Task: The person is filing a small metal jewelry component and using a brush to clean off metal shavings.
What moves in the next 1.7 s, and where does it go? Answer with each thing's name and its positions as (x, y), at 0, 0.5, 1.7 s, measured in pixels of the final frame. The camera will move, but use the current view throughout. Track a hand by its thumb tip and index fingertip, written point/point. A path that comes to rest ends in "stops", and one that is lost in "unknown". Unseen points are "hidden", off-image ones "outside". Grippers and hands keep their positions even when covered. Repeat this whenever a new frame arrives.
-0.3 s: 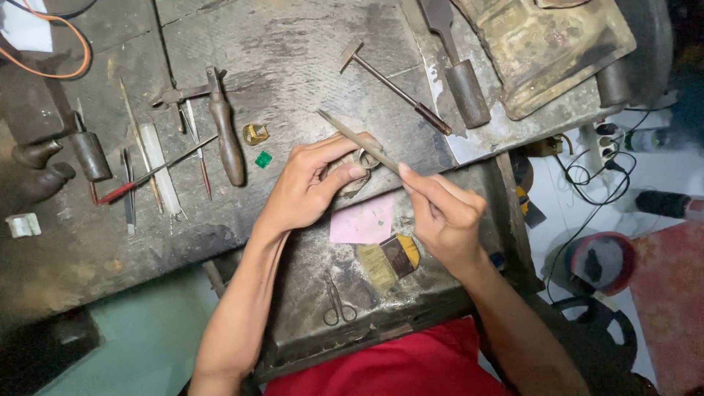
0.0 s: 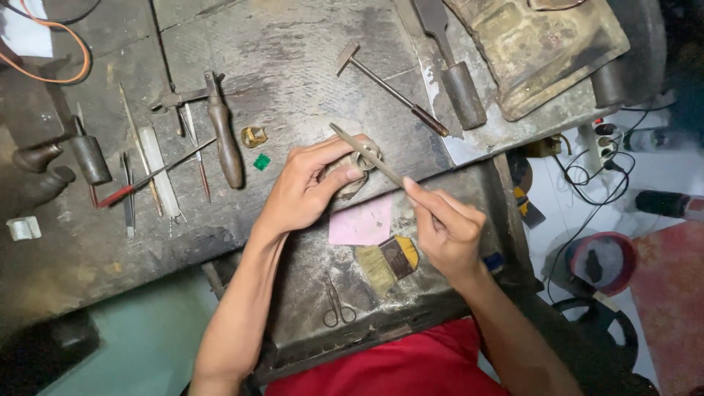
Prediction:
long metal hand file: (374, 161) (378, 166) (344, 121)
right hand: (416, 197)/(403, 191) (417, 199)/(406, 193) (399, 166)/(384, 160)

